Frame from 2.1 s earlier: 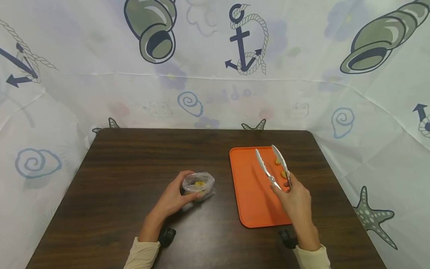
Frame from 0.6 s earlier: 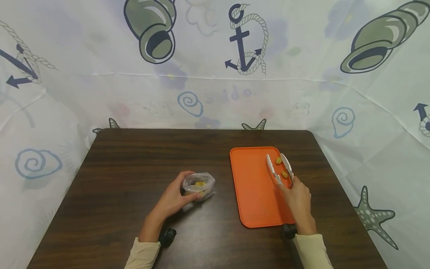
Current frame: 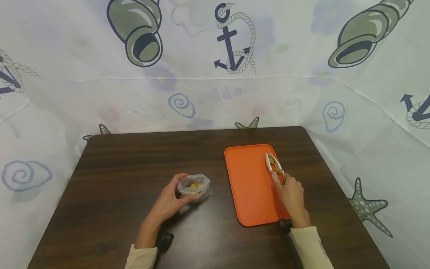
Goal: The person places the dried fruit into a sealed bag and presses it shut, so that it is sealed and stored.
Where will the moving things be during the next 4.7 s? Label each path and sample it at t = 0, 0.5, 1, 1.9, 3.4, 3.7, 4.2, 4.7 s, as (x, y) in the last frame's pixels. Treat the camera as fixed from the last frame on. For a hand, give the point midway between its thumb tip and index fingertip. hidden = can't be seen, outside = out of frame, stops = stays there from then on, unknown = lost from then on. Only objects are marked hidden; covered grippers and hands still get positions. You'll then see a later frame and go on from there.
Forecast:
white and metal kitchen tongs: (278, 173) (279, 171) (279, 170) (280, 165) (261, 168) (258, 168) (254, 166) (248, 167)
small yellow dried fruit: (272, 161) (273, 158) (271, 153) (270, 146) (249, 146) (245, 146) (240, 145) (233, 146)
right hand: (273, 178) (275, 175) (273, 173) (273, 170) (254, 176) (251, 176) (247, 173) (241, 175)

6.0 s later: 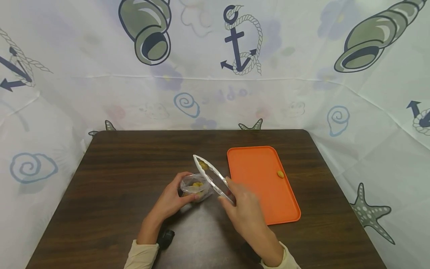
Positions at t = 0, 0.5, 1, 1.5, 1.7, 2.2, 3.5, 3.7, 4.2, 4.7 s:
white and metal kitchen tongs: (220, 185) (214, 190) (215, 189) (233, 181) (239, 178) (249, 177) (275, 180) (278, 182) (285, 186) (287, 189)
small yellow dried fruit: (204, 165) (195, 171) hidden hidden hidden hidden hidden hidden hidden hidden
right hand: (217, 189) (210, 193) (214, 191) (228, 187) (233, 185) (243, 184) (267, 186) (271, 186) (278, 190) (282, 193)

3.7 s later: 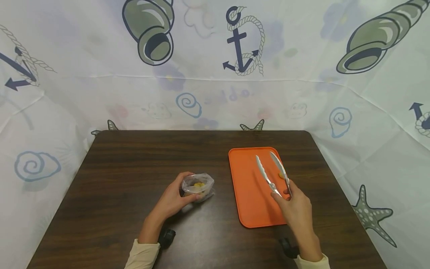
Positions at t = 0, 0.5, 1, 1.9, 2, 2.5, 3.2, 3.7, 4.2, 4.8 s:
white and metal kitchen tongs: (280, 183) (286, 187) (288, 190) (292, 192) (293, 191) (292, 185) (287, 178) (275, 178) (260, 178) (239, 180)
small yellow dried fruit: (281, 176) (281, 176) (281, 176) (283, 175) (284, 173) (283, 164) (276, 155) (262, 154) (245, 154) (222, 156)
right hand: (272, 187) (279, 191) (283, 194) (286, 195) (288, 194) (286, 187) (281, 180) (268, 182) (252, 185) (233, 186)

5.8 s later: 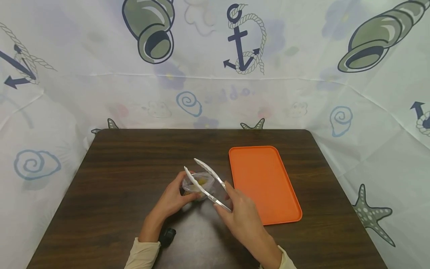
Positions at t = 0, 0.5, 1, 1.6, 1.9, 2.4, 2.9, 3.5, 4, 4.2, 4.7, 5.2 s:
white and metal kitchen tongs: (217, 191) (241, 181) (286, 176) (314, 183) (315, 187) (315, 189) (312, 188) stops
left hand: (191, 184) (192, 184) (192, 184) (192, 184) (192, 184) (192, 184) (191, 182) (182, 183) (180, 182) (181, 182) (183, 177) (181, 174)
right hand: (214, 195) (235, 188) (278, 181) (307, 188) (309, 192) (311, 194) (294, 169) (216, 171) (205, 179) stops

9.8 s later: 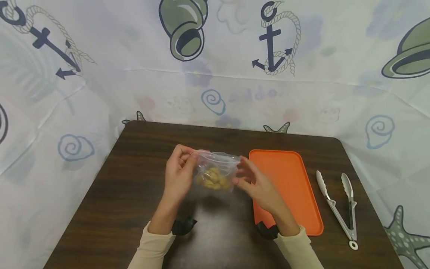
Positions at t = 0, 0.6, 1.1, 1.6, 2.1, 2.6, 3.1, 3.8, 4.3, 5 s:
clear zip bag of dried fruit: (216, 171) (211, 165) (214, 170) (219, 166) (221, 160) (226, 161) (220, 170) (204, 175) (209, 192) (212, 193)
left hand: (192, 154) (180, 145) (193, 150) (189, 150) (204, 178) (204, 184) (194, 159) (190, 159) (191, 176) (199, 179)
right hand: (230, 167) (225, 186) (227, 168) (230, 157) (238, 148) (244, 143) (231, 155) (223, 169) (221, 181) (219, 181)

